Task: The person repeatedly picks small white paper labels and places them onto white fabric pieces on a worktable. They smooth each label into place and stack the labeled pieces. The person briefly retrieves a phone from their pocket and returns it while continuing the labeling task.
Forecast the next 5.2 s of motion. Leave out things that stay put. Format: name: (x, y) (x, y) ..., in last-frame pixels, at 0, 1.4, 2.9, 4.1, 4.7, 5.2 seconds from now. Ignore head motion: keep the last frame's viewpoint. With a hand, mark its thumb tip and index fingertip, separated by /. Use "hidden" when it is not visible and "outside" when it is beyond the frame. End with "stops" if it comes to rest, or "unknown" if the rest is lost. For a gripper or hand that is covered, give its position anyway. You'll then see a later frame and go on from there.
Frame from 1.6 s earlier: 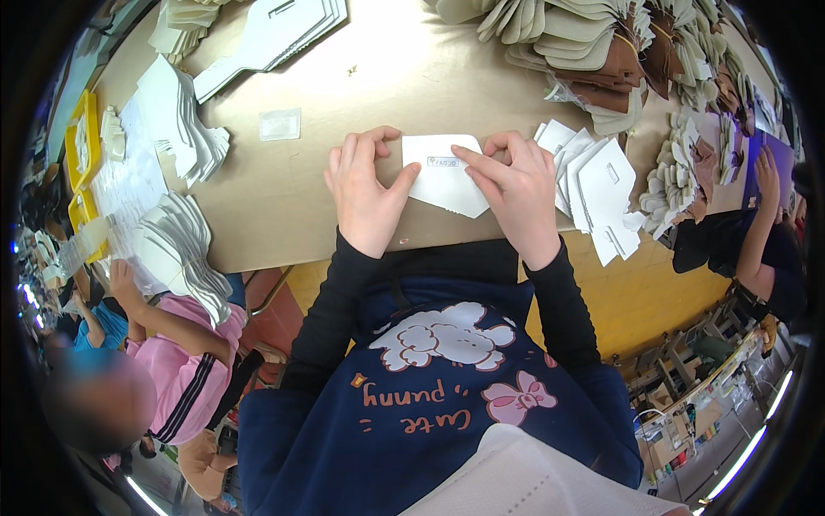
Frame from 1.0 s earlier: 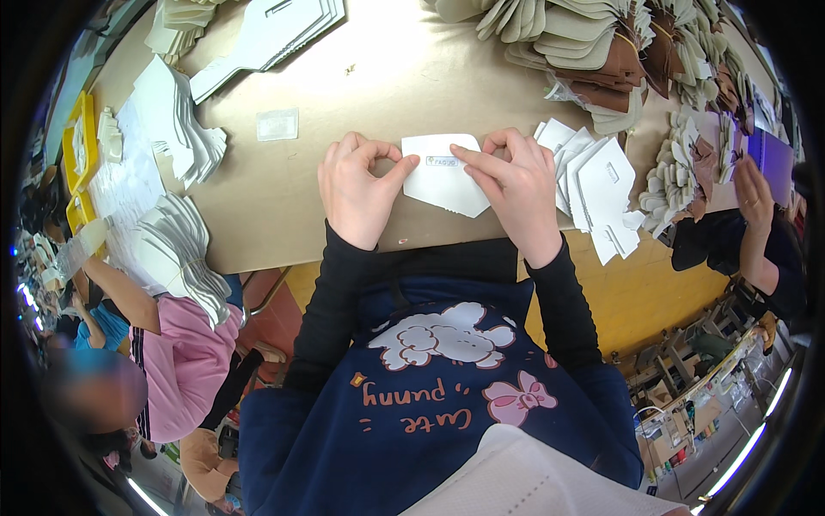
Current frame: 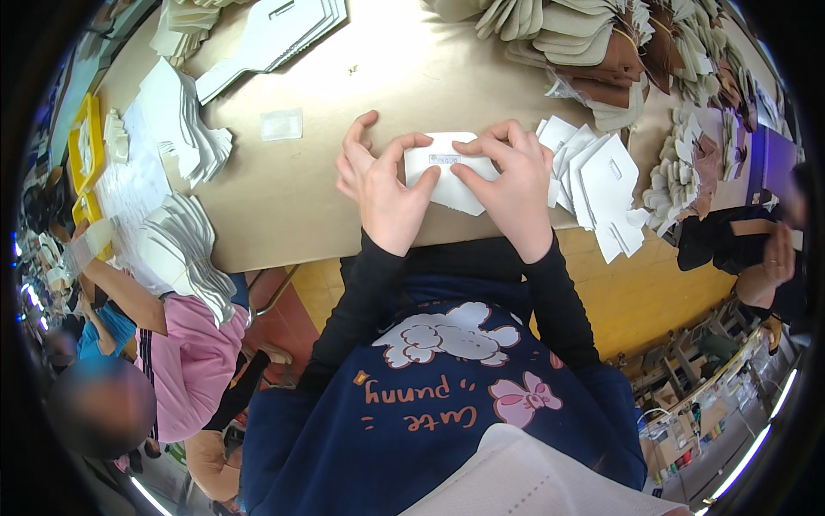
white slotted fabric piece: (446, 170) (446, 176) (608, 179) (615, 184) stops
small white printed label: (445, 159) (446, 165) (623, 176) stops
small white printed label: (281, 125) (281, 125) (283, 125) (432, 180) (416, 188) (422, 170)
left hand: (431, 172)/(426, 145) (433, 188)/(434, 172) (299, 127)/(271, 105) (387, 174)/(374, 144) (432, 183)/(415, 134) (404, 163)/(392, 128)
right hand: (461, 166)/(463, 151) (475, 184)/(463, 169) (629, 213)/(646, 189) (447, 180)/(434, 153) (436, 182)/(434, 169) (443, 167)/(453, 171)

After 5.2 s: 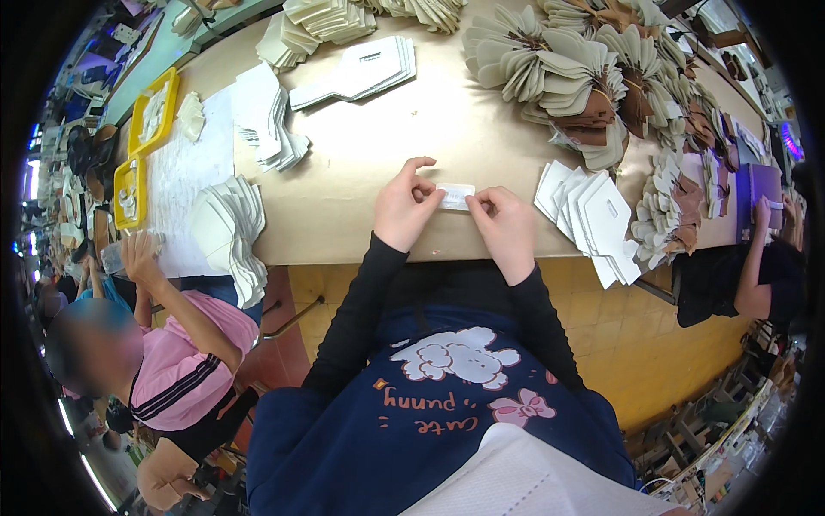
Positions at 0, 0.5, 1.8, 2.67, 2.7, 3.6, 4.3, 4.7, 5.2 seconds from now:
white slotted fabric piece: (367, 67) (367, 67) (370, 66) (454, 220) (454, 227) (449, 207) stops
left hand: (440, 194)/(434, 166) (438, 199)/(435, 187) (369, 79)/(337, 70) (426, 209)/(424, 193) (433, 221)/(432, 205) (431, 205)/(425, 202) stops
right hand: (470, 201)/(478, 205) (472, 206)/(469, 189) (499, 221)/(494, 209) (497, 229)/(496, 227) (492, 230)/(491, 230) (477, 214)/(487, 223) stops

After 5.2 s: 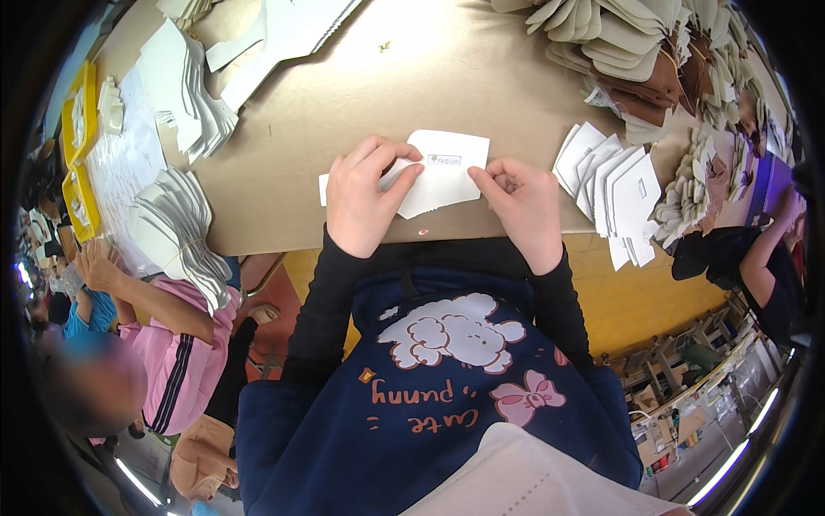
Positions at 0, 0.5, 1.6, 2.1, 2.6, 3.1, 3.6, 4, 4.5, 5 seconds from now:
left hand: (417, 168)/(413, 163) (416, 168)/(414, 162) (417, 171)/(427, 164) (426, 170)/(418, 153) (424, 169)/(418, 151) (434, 173)/(419, 150) (423, 165)/(417, 150) (424, 153)/(412, 137) (431, 169)/(410, 139) (420, 169)/(398, 141)
right hand: (475, 172)/(486, 185) (475, 171)/(485, 185) (474, 167)/(480, 183) (476, 170)/(483, 171) (465, 169)/(464, 155) (467, 174)/(467, 156) (463, 173)/(459, 143) (467, 170)/(447, 144) (472, 169)/(472, 148) (465, 171)/(481, 124)

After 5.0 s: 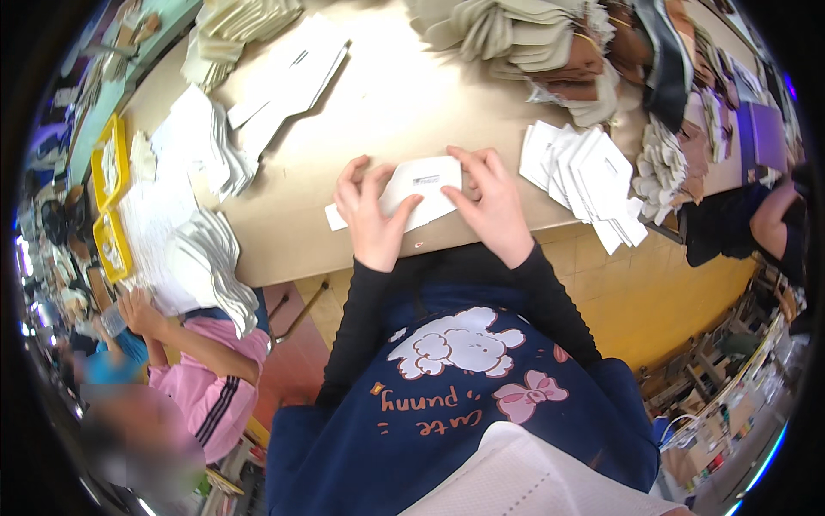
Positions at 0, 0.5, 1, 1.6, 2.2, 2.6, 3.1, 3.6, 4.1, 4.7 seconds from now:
small white printed label: (427, 179) (578, 195) hidden hidden hidden hidden hidden hidden hidden (621, 187)
white slotted fabric piece: (424, 190) (550, 193) (600, 174) stops
bunch of small white labels: (110, 164) (110, 164) (110, 164) (111, 160) (120, 154) (121, 158) (114, 166) (83, 190) (109, 139) (397, 170)
left hand: (411, 194)/(389, 172) (452, 168)/(440, 116) (206, 94)/(173, 94) (129, 152)/(129, 163) (117, 152)/(106, 163) (121, 154)/(113, 166) (101, 179)/(98, 184) (79, 192)/(79, 199) (95, 147)/(100, 140) (383, 202)/(406, 139)
right hand: (448, 189)/(453, 146) (592, 213)/(604, 196) (539, 185)/(560, 151) (428, 241)/(386, 208) (419, 222)/(378, 206) (428, 221)/(386, 209) (433, 218)/(389, 213) (442, 220)/(397, 218) (422, 235)/(374, 213) (442, 246)/(422, 220)

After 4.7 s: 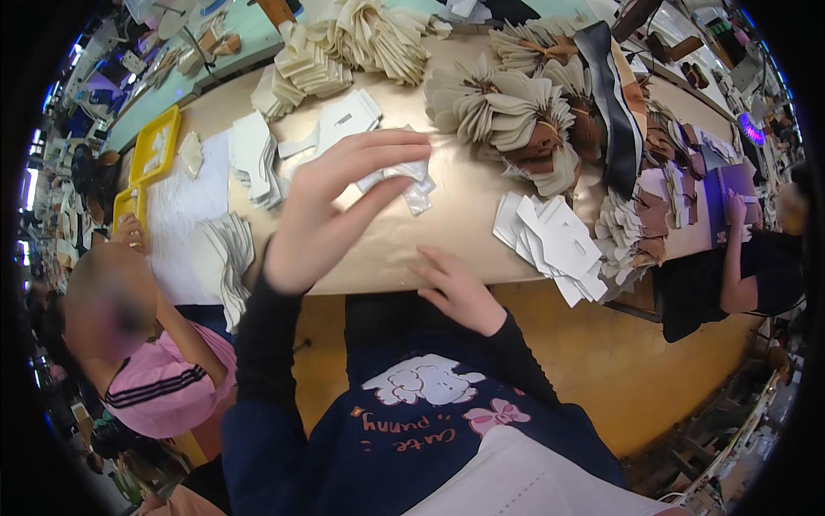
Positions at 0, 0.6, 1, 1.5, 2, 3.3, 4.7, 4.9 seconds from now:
bunch of small white labels: (402, 178) (392, 156) (427, 150) stops
left hand: (390, 197)/(410, 160) outside outside outside (431, 184)/(438, 163) (440, 235)/(444, 214) (438, 241)/(436, 206) (440, 238)/(438, 214)
right hand: (424, 292)/(411, 264) (394, 222)/(391, 197) (459, 186)/(463, 157) (444, 195)/(446, 174) (425, 207)/(429, 182) (456, 223)/(447, 220) (453, 236)/(454, 235) (454, 234)/(457, 232)

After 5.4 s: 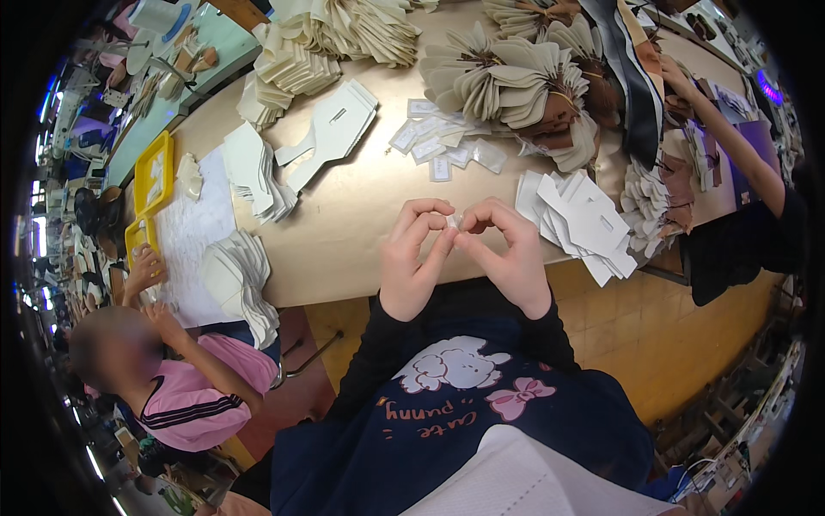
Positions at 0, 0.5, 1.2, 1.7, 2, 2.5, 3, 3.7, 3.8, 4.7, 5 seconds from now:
small white printed label: (454, 222) (469, 222) (481, 236) stops
small white printed label: (489, 156) (489, 156) (489, 156) (482, 162) (508, 176) (486, 198) (482, 200) (488, 218) (488, 211) stops
left hand: (451, 232)/(449, 236) (449, 229)/(442, 232) (480, 165)/(467, 145) (463, 166)/(460, 148) (460, 160)/(461, 145) (464, 204)/(459, 186) (467, 221)/(474, 201) (472, 230)/(472, 209) (471, 228)/(471, 207) (474, 227)/(477, 208) (474, 228)/(476, 213)
right hand: (460, 239)/(471, 234) (515, 208)/(524, 213) (554, 220)/(551, 223) (483, 160)/(492, 148) (497, 184)/(503, 190) (509, 205)/(519, 185) (483, 217)/(484, 206) (490, 221)/(489, 222) stops

